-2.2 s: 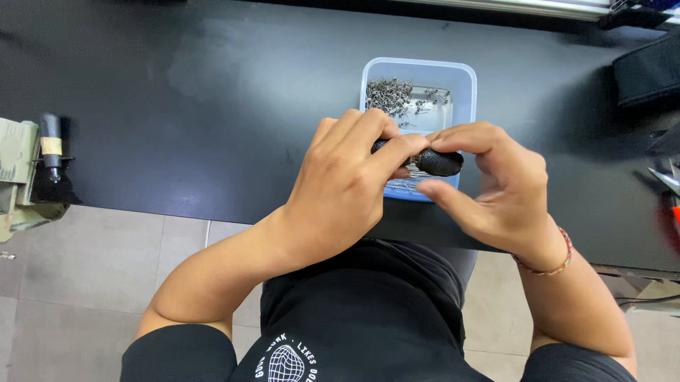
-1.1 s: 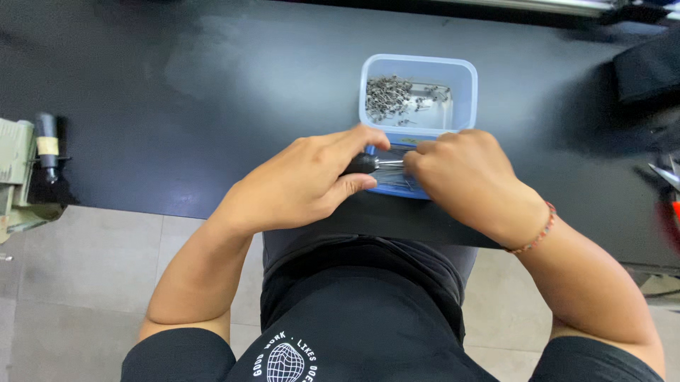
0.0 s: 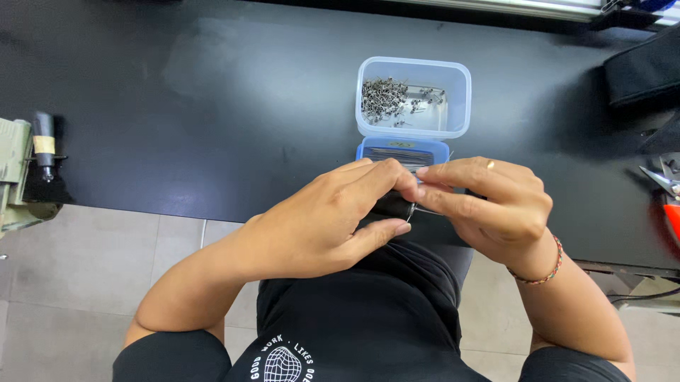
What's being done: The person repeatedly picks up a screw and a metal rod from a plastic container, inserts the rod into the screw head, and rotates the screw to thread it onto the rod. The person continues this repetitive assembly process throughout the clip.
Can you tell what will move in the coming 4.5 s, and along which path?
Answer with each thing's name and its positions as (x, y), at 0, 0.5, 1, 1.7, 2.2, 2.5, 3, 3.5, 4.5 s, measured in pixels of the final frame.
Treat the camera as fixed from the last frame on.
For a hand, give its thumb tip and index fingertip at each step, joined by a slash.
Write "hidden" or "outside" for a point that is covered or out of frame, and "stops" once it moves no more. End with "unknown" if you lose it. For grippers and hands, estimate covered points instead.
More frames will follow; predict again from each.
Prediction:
black-handled mandrel tool with metal pin: (394, 206) (405, 183) (397, 167) (405, 177) (388, 161) (406, 164) (404, 166) (407, 166) (332, 91)
black bulb-shaped winding tool: hidden (488, 184) (455, 169) (440, 176) (447, 172) (445, 165) (441, 168) (443, 167) (473, 132)
thin metal wire rod: (411, 210) (415, 159) (404, 145) (414, 191) (417, 200) (416, 164) (413, 166) (415, 167) hidden
left hand: (406, 228)/(409, 203) (400, 194)/(418, 173) (394, 169)/(405, 157) (399, 181)/(416, 165) (379, 160)/(437, 151) (400, 155)/(426, 117) (396, 156)/(422, 132) (400, 155)/(425, 144) (327, 103)/(349, 46)
right hand: (421, 197)/(415, 195) (451, 180)/(467, 150) (458, 188)/(465, 165) (463, 190)/(435, 190) (465, 140)/(464, 222) (439, 182)/(454, 145) (436, 186)/(455, 153) (437, 182)/(454, 152) (454, 133)/(472, 124)

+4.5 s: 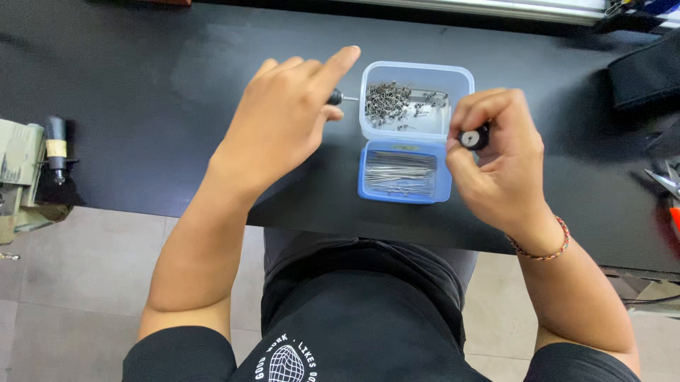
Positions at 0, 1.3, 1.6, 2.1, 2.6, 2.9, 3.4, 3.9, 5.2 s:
black-handled mandrel tool with metal pin: (335, 98) (391, 195) (389, 166) (391, 167) (389, 160) (385, 163) (396, 165) (408, 167) (364, 118)
black bulb-shaped winding tool: (474, 137) hidden (458, 186) (427, 167) (437, 161) (447, 171) (447, 169) (444, 168) (464, 145)
thin metal wire rod: hidden hidden (400, 146) (404, 164) (410, 162) (416, 193) (416, 196) (416, 168) hidden
left hand: (330, 109)/(351, 54) (403, 210)/(419, 193) (383, 173)/(399, 156) (390, 167)/(405, 153) (387, 170)/(388, 149) (390, 158)/(433, 152) (378, 150)/(445, 138) (381, 148)/(440, 126) (368, 143)/(405, 64)
right hand: (455, 138)/(472, 129) (431, 179)/(423, 165) (437, 190)/(455, 190) (441, 176)/(432, 159) (448, 176)/(432, 147) (459, 130)/(478, 212) (462, 133)/(462, 211) (464, 134)/(456, 210) (443, 150)/(461, 143)

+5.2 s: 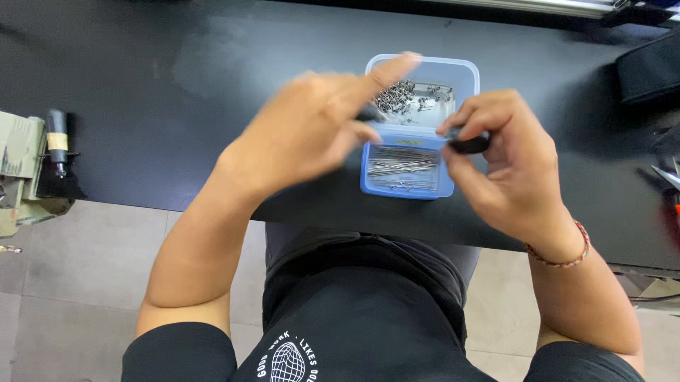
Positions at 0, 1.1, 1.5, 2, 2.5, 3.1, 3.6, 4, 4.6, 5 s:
black-handled mandrel tool with metal pin: (368, 112) (385, 203) (391, 200) (396, 167) (404, 170) (421, 170) (410, 163) (388, 155) (411, 164) (393, 155)
black bulb-shaped winding tool: (470, 141) hidden hidden (450, 173) (438, 170) (455, 169) (452, 166) (446, 168) stops
thin metal wire rod: hidden hidden (408, 205) (404, 143) (415, 160) (425, 201) (426, 162) (418, 171) (423, 163) (423, 171)
left hand: (372, 138)/(410, 58) (396, 221)/(406, 202) (403, 216)/(414, 199) (387, 165)/(406, 155) (394, 170)/(415, 156) (420, 165)/(451, 146) (412, 157)/(435, 106) (392, 158)/(427, 152) (403, 156)/(435, 127) (388, 156)/(434, 152)
right hand: (447, 146)/(467, 139) (430, 166)/(420, 179) (429, 185)/(420, 184) (449, 189)/(456, 157) (452, 182)/(445, 164) (474, 138)/(477, 216) (461, 169)/(448, 171) (443, 200)/(462, 149) (447, 183)/(458, 150) (466, 160)/(453, 166)

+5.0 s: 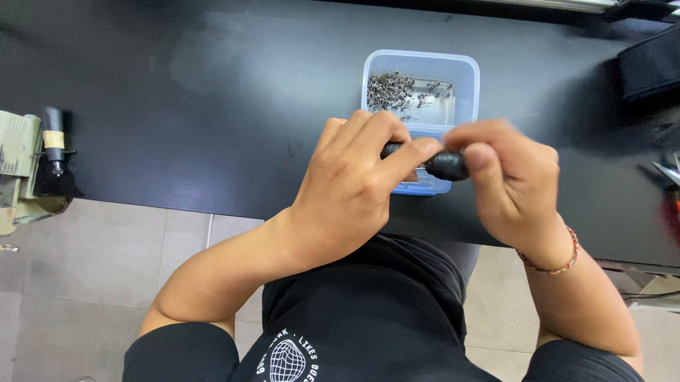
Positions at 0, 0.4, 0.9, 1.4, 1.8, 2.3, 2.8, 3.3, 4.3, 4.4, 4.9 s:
black-handled mandrel tool with metal pin: (391, 151) (396, 159) (399, 159) (405, 166) (405, 175) (408, 172) (376, 159) (347, 147) (390, 168) (390, 163) (389, 160)
black bulb-shaped winding tool: (447, 166) (451, 161) (462, 168) (475, 178) (485, 186) (478, 181) (498, 160) (489, 166) (470, 176) (458, 182) (450, 162)
left hand: (387, 151)/(433, 147) (404, 181)/(432, 95) (407, 171)/(430, 111) (413, 164)/(437, 127) (408, 173)/(437, 142) (414, 178)/(438, 135) (363, 94)/(379, 85) (362, 162)/(373, 122) (387, 169)/(401, 160) (380, 162)/(396, 156) (386, 157)/(399, 145)
right hand: (465, 155)/(452, 161) (429, 179)/(448, 147) (428, 169)/(426, 158) (428, 169)/(443, 164) (440, 171)/(444, 173) (432, 178)/(446, 172) (446, 143)/(471, 127) (417, 156)/(427, 162) (462, 185)/(456, 177) (447, 190)/(459, 185) (449, 176)/(459, 150)

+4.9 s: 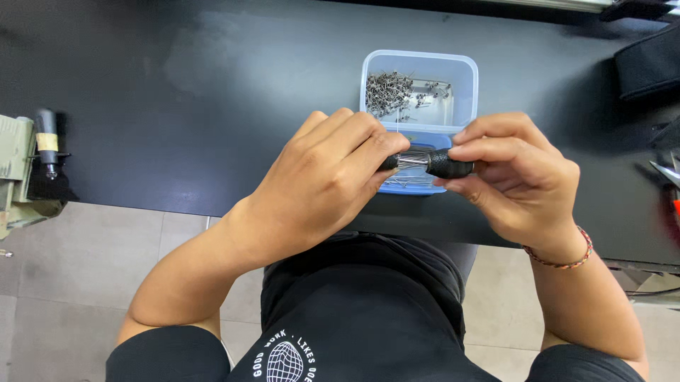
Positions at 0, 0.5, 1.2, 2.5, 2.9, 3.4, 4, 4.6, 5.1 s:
black-handled mandrel tool with metal pin: (388, 162) (406, 171) (406, 157) (383, 147) (391, 149) (340, 109) (349, 146) (350, 155) (384, 202)
thin metal wire rod: (398, 136) (420, 171) (422, 152) (416, 164) (415, 152) hidden hidden hidden hidden
left hand: (385, 159)/(398, 148) (404, 179)/(423, 156) (416, 148)/(437, 99) (372, 152)/(430, 143) (395, 165)/(426, 80) (355, 124)/(359, 61) (362, 159)/(373, 123) (365, 169)/(373, 140) (399, 236)/(400, 202)
right hand: (448, 178)/(458, 152) (461, 197)/(441, 178) (451, 177)/(455, 146) (472, 140)/(442, 198) (425, 173)/(443, 140) (390, 154)/(397, 155) (420, 114)/(421, 107) (415, 153)/(429, 157) (418, 188)/(415, 193)

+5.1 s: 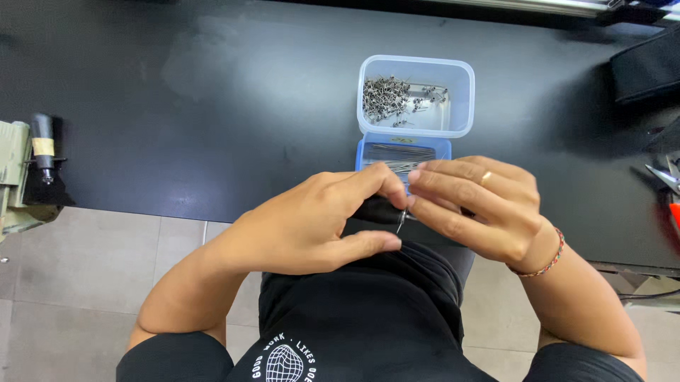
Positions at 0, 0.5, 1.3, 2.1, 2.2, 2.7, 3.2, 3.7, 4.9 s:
black-handled mandrel tool with metal pin: (380, 210) (395, 198) (388, 166) (394, 163) (390, 162) (392, 161) (386, 160) (386, 158) (340, 168)
black bulb-shaped winding tool: hidden (481, 180) (441, 167) (453, 173) (447, 171) (449, 173) (446, 173) (447, 174) hidden
thin metal wire rod: (403, 220) (408, 162) (399, 154) (426, 204) (423, 203) (423, 194) (419, 181) (419, 175) hidden
left hand: (396, 244)/(397, 210) (399, 209)/(410, 186) (389, 169)/(395, 156) (392, 166)/(440, 154) (388, 165)/(435, 151) (382, 159)/(439, 153) (376, 166)/(435, 154) (382, 163)/(433, 154) (343, 184)/(369, 147)
right hand: (414, 196)/(411, 201) (429, 169)/(445, 143) (449, 181)/(452, 165) (475, 143)/(455, 224) (469, 140)/(445, 222) (467, 134)/(457, 221) (466, 139)/(455, 226) (469, 141)/(452, 217) (413, 152)/(419, 153)

